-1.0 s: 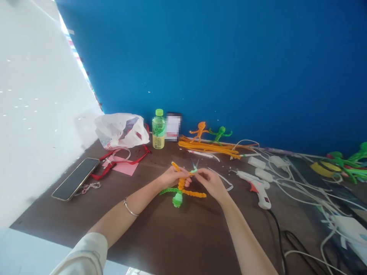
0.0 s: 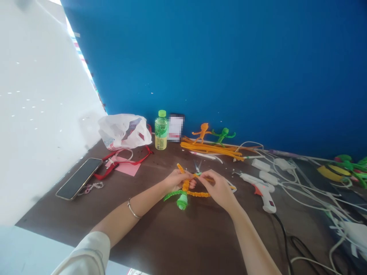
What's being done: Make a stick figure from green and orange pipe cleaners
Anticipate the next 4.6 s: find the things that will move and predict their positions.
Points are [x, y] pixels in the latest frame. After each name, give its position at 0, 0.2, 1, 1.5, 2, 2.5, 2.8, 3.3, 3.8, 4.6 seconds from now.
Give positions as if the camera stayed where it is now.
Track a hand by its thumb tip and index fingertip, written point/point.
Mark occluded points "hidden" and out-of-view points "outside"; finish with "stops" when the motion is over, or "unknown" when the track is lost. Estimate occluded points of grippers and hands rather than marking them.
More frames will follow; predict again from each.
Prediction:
green and orange pipe cleaner stick figure: [185, 189] [185, 189] [184, 197] [185, 196] [185, 193] [184, 199] [184, 198] [186, 193] [184, 198] [185, 193]
left hand: [194, 176]/[194, 177] [193, 174]/[193, 176] [198, 187]/[197, 189] [197, 180]/[197, 182] [193, 176]/[194, 178] [198, 188]/[199, 191] [199, 185]/[199, 186] [195, 174]/[193, 180] [198, 184]/[197, 186] [194, 175]/[192, 179]

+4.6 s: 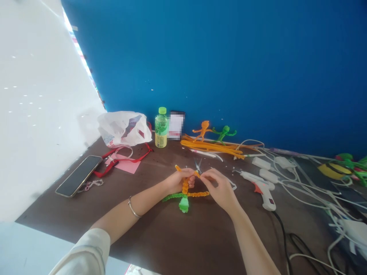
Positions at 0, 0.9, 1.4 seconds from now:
left hand: [194, 173]/[193, 177] [195, 175]/[194, 178] [197, 180]/[195, 184]

